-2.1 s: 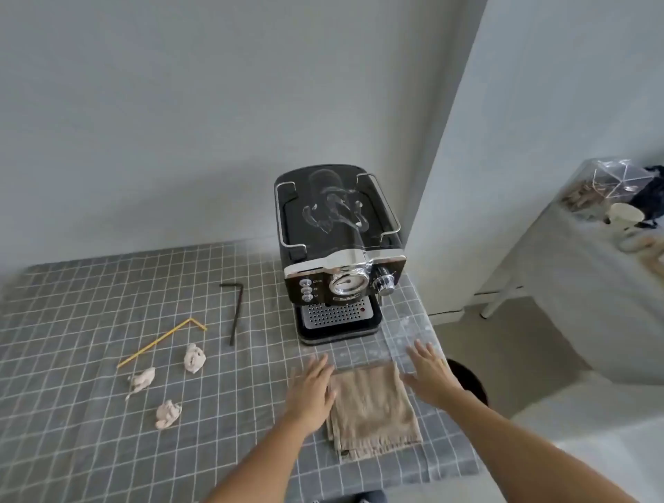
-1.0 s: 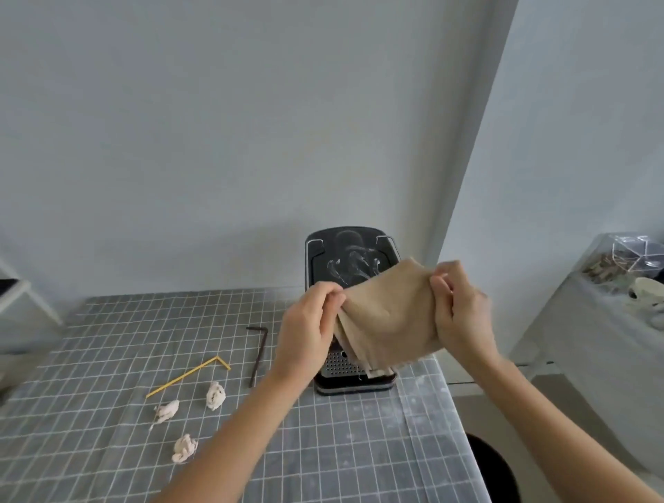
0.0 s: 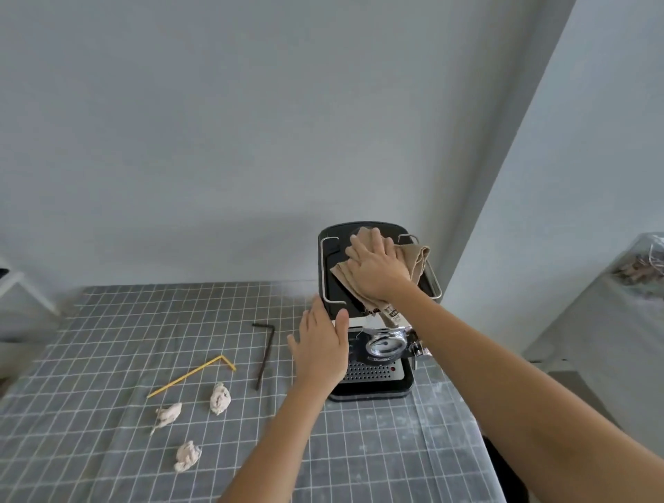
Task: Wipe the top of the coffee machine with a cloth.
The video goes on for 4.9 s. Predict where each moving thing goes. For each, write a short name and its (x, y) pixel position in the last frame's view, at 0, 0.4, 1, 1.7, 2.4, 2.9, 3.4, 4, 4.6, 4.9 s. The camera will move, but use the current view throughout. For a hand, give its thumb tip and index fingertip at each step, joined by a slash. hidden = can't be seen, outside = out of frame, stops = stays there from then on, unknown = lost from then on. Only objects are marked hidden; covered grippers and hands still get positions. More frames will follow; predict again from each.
beige cloth: (382, 273) (381, 268) (380, 264) (374, 262) (378, 270) (381, 271) (414, 252) (384, 249) (402, 302) (422, 294)
right hand: (350, 256)/(354, 236) (353, 252)/(375, 227) (347, 251)/(363, 226) (343, 251)/(345, 232) (351, 260)/(352, 234) (350, 257)/(369, 233) (420, 204)/(400, 239) (357, 252)/(378, 230) (409, 304)/(407, 297) (409, 236)/(407, 249)

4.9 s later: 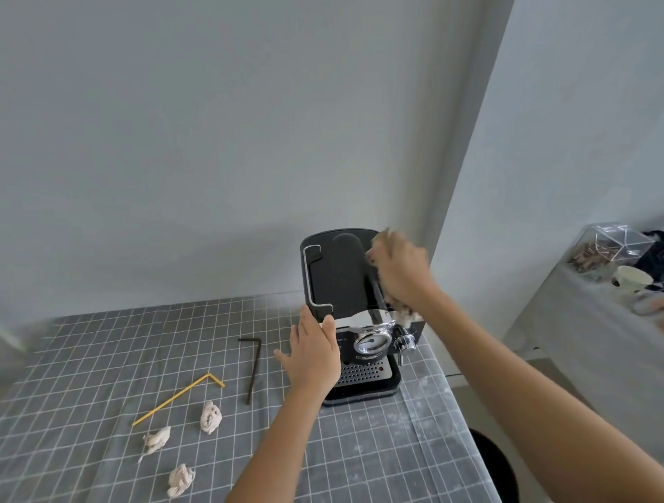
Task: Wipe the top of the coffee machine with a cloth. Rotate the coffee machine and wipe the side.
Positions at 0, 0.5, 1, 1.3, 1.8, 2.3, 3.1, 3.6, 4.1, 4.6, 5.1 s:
beige cloth: (397, 290) (364, 295) (441, 311) (435, 414) (408, 455) (429, 458) (429, 458) (429, 458) (429, 458) (429, 458) (441, 435)
black coffee machine: (356, 313) (356, 313) (356, 313) (356, 313) (356, 313) (356, 313) (351, 307) (355, 302) (364, 310) (373, 309) (373, 309)
left hand: (328, 313)/(307, 304) (324, 315)/(307, 308) (325, 311)/(308, 305) (327, 306)/(313, 308) (323, 312)/(307, 308) (315, 286)/(284, 279) (303, 256)/(308, 258) (334, 227)/(341, 238) (357, 232)/(359, 240) (412, 303)/(432, 292) (397, 305)/(425, 303)
right hand: (382, 239)/(381, 252) (354, 303)/(359, 282) (427, 268)/(422, 284) (415, 378)/(417, 394) (403, 471)/(395, 446) (444, 300)/(439, 282) (408, 261)/(406, 275) (372, 299)/(365, 307) (369, 304)/(355, 314) (392, 449)/(395, 429) (422, 431)/(420, 424)

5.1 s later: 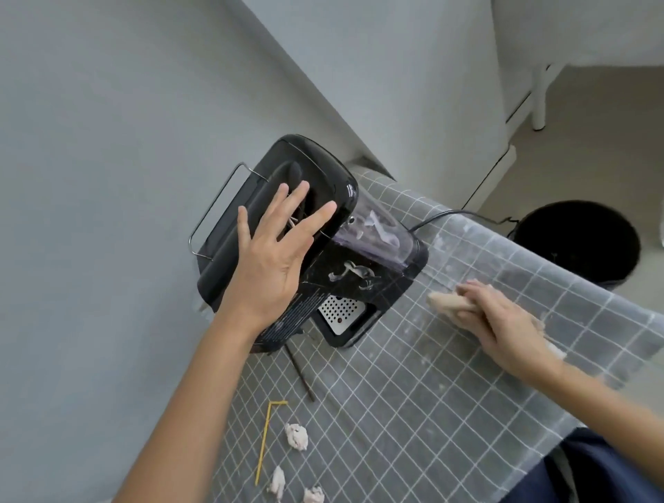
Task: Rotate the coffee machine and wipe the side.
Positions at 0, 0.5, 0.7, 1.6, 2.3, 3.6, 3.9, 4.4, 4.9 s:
beige cloth: (472, 311) (395, 265) (380, 256) (380, 250) (421, 294) (481, 319) (422, 303) (363, 269) (346, 292)
left hand: (300, 237)/(326, 203) (305, 236)/(328, 203) (306, 237)/(330, 204) (311, 236)/(329, 203) (311, 237)/(328, 203) (308, 234)/(327, 201) (308, 234)/(327, 201) (307, 227)/(326, 199) (287, 227)/(322, 199)
right hand: (460, 308)/(456, 298) (406, 252)/(410, 221) (390, 243)/(395, 204) (368, 237)/(409, 218) (445, 270)/(448, 269) (431, 353)/(435, 325) (445, 255)/(430, 250) (374, 257)/(396, 248) (388, 264)/(379, 245)

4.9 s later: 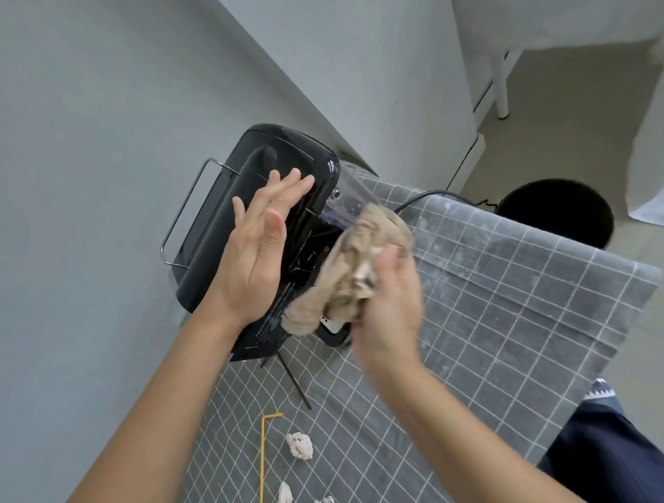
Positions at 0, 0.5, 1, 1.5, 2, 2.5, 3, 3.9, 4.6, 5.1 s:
beige cloth: (348, 270) (424, 300) (347, 258) (320, 256) (303, 279) (316, 247) (319, 240) (334, 239) (393, 325) (425, 367)
left hand: (274, 204)/(308, 178) (272, 202)/(305, 174) (286, 209)/(305, 193) (275, 201)/(309, 177) (272, 203)/(308, 178) (274, 201)/(309, 178) (274, 203)/(307, 178) (281, 201)/(306, 178) (272, 197)/(303, 175) (142, 204)/(167, 186)
right hand: (385, 243)/(372, 226) (399, 336)/(411, 284) (356, 232)/(360, 207) (317, 257)/(330, 221) (290, 307)/(298, 262) (307, 266)/(324, 227) (322, 252)/(331, 213) (345, 225)/(357, 195) (401, 309)/(392, 304) (377, 280)/(358, 278)

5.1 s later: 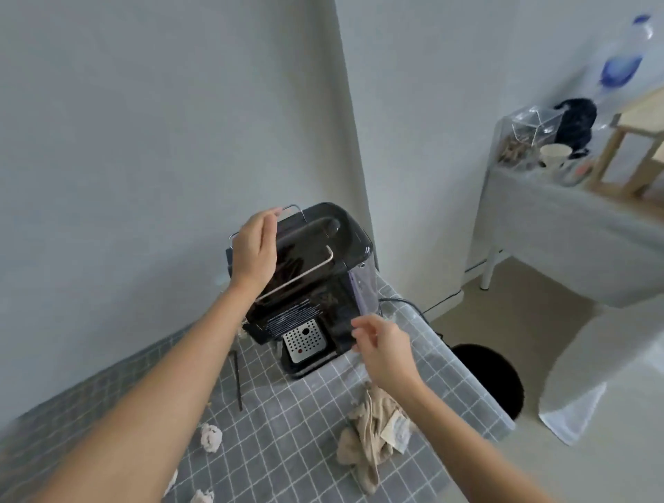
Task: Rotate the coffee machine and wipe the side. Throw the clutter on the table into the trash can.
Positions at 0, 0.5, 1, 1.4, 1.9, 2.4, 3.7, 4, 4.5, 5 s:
black coffee machine: (306, 288) (306, 285) (303, 282) (306, 274) (307, 277) (299, 272) stops
yellow bent straw: (181, 424) (181, 424) (181, 424) (181, 424) (181, 424) (181, 424) (181, 424) (181, 424) (181, 424) (190, 413)
crumpled tissue with tail: (172, 480) hidden hidden hidden hidden hidden (161, 493) (178, 483) (192, 489) (259, 445)
left hand: (271, 216)/(283, 212) (256, 220)/(265, 222) (238, 240)/(247, 243) (230, 255)/(234, 255) (234, 262)/(238, 263) (225, 267)/(227, 266) (162, 500)/(172, 472) (199, 484)/(194, 462) (209, 488)/(200, 493) (177, 436)/(173, 427)
right hand: (363, 330)/(351, 324) (298, 274)/(287, 284) (332, 232)/(328, 239) (319, 209)/(319, 211) (322, 215)/(323, 219) (286, 203)/(298, 208) (215, 449)/(202, 443) (221, 435)/(215, 437) (225, 376)/(240, 369) (240, 379)/(252, 378)

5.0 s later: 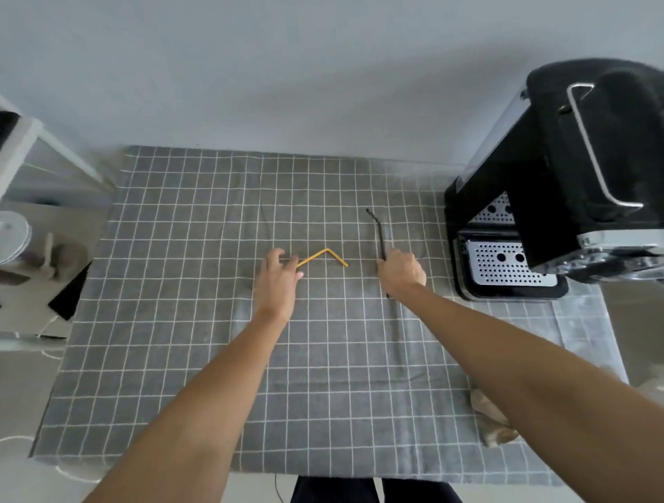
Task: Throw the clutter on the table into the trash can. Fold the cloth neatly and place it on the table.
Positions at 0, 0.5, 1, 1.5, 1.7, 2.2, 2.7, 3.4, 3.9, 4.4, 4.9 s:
beige cloth: (494, 418) (494, 418) (494, 418) (494, 418) (494, 418) (494, 418) (504, 392) (513, 374) (521, 384) (548, 400) (540, 379)
yellow bent straw: (313, 256) (343, 260) (598, 363) outside (659, 379) hidden hidden hidden hidden hidden hidden
dark brown bent straw: (382, 244) (405, 282) outside (662, 391) hidden hidden hidden hidden hidden hidden hidden
crumpled tissue with tail: (396, 342) (495, 352) (610, 363) outside outside hidden hidden hidden hidden hidden hidden
round crumpled tissue: hidden hidden hidden (655, 387) (661, 401) hidden hidden hidden hidden hidden hidden
left hand: (298, 272)/(292, 259) (317, 290)/(327, 287) (642, 389)/(655, 378) outside outside/(631, 358) outside/(652, 333) (539, 408)/(511, 371) (416, 354)/(426, 356) (506, 321)/(515, 305) (561, 390)/(545, 343) (494, 394)/(503, 378)
right hand: (384, 259)/(391, 263) (427, 306)/(423, 311) outside outside outside/(658, 403) outside (558, 387)/(551, 382) (578, 370)/(589, 376) (569, 390)/(571, 403) outside outside

